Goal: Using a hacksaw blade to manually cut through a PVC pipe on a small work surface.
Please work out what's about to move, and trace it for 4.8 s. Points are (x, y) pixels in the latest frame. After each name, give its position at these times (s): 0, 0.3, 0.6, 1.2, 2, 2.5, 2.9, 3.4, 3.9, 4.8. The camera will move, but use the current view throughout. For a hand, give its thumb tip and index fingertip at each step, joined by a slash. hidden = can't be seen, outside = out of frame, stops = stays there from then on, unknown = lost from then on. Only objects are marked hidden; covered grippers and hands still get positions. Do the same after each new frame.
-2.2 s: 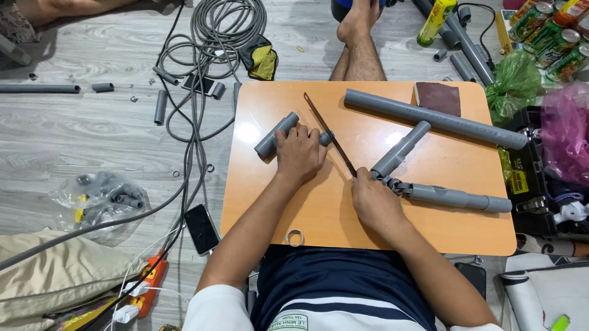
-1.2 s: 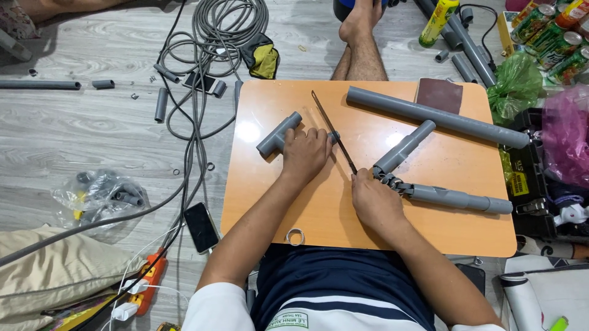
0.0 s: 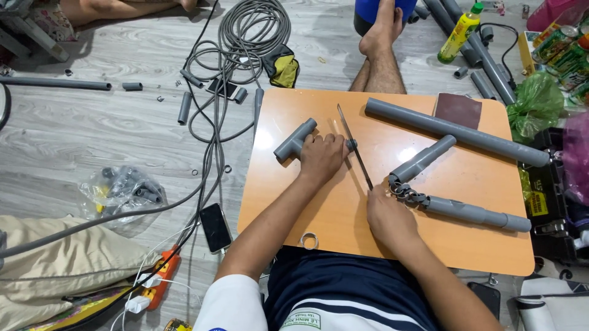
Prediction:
hacksaw blade: (355, 148) (350, 135) (349, 134) (353, 145) (353, 145) (354, 148) (354, 153) (351, 148) (347, 139) (350, 147)
right hand: (371, 197)/(379, 203) (365, 181)/(373, 189) (366, 179)/(372, 186) (366, 194)/(373, 200) (364, 193)/(371, 199) (368, 199)/(376, 205) (367, 204)/(376, 208) (367, 200)/(373, 202) (363, 186)/(368, 189) (366, 197)/(372, 204)

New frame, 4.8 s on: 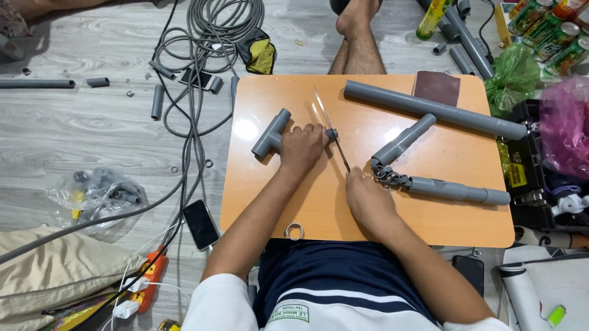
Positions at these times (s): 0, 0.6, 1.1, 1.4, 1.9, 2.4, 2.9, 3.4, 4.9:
hacksaw blade: (332, 131) (336, 130) (360, 140) (368, 148) (336, 137) (315, 123) (353, 127) (360, 131) (343, 131)
short gray PVC pipe: (329, 135) (330, 135) (359, 145) (365, 155) (334, 142) (315, 135) (351, 137) (360, 142) (341, 143)
left hand: (322, 131)/(315, 134) (326, 131)/(318, 135) (350, 143)/(345, 150) (363, 154)/(351, 155) (322, 142)/(321, 146) (309, 131)/(301, 135) (343, 136)/(339, 134) (356, 138)/(345, 139) (336, 136)/(325, 140)
right hand: (351, 180)/(358, 187) (360, 173)/(368, 179) (378, 194)/(382, 199) (386, 189)/(390, 201) (359, 193)/(361, 189) (337, 169)/(344, 174) (371, 184)/(374, 168) (374, 179)/(382, 189) (360, 181)/(367, 183)

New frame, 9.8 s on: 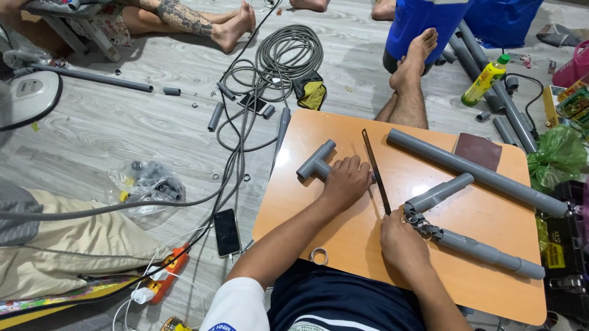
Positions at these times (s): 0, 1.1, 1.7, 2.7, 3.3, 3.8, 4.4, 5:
short gray PVC pipe: (371, 177) (357, 177) (357, 177) (369, 180) (372, 178) (373, 177) (375, 181) (373, 183)
left hand: (369, 171)/(361, 171) (319, 143)/(356, 136) (211, 161)/(258, 171) (365, 171)/(355, 173) (370, 173)/(359, 176) stops
right hand: (389, 220)/(394, 224) (388, 218)/(394, 223) (385, 218)/(395, 220) (390, 223)/(402, 223) (386, 223)/(397, 223) (389, 228)/(400, 223) (385, 216)/(390, 219) (387, 235)/(396, 235)

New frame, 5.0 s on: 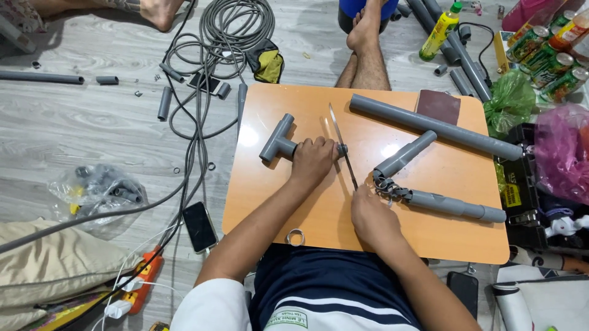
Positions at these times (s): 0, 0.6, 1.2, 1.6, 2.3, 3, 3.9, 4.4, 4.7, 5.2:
hacksaw blade: (343, 147) (337, 131) (344, 135) (338, 133) (343, 144) (335, 129) (345, 149) (342, 146) (348, 149) (380, 131)
right hand: (356, 200)/(364, 199) (352, 178)/(358, 180) (356, 187)/(357, 191) (354, 181)/(359, 184) (358, 196)/(362, 198) (352, 176)/(357, 178) (362, 199)/(367, 198) (361, 197)/(367, 198) (367, 192)/(365, 202) (393, 192)/(370, 202)

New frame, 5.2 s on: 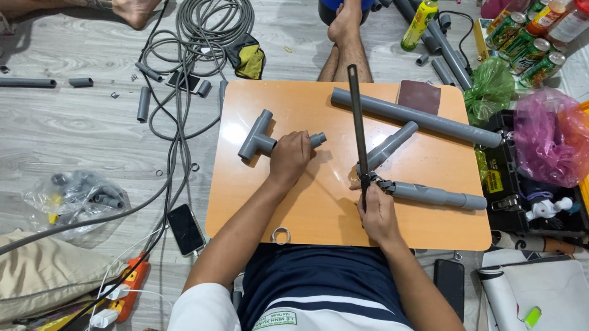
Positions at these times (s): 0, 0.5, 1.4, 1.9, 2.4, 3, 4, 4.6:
hacksaw blade: (359, 124) (332, 131) (325, 140) (324, 133) (318, 124) (327, 143) (320, 128) (320, 127)
short gray PVC pipe: (313, 142) (318, 146) stops
left hand: (308, 133)/(307, 149) (314, 140)/(307, 149) (319, 144)/(310, 149) (320, 145)/(311, 148) (314, 141)/(308, 145) (316, 140)/(309, 144) (318, 144)/(310, 147) (320, 148)/(309, 148)
right hand: (375, 185)/(352, 197) (346, 177)/(350, 178) (345, 184)/(354, 188) (342, 179)/(349, 187) (333, 168)/(341, 174) (345, 190)/(351, 193) (338, 171)/(343, 179) (339, 166)/(345, 175)

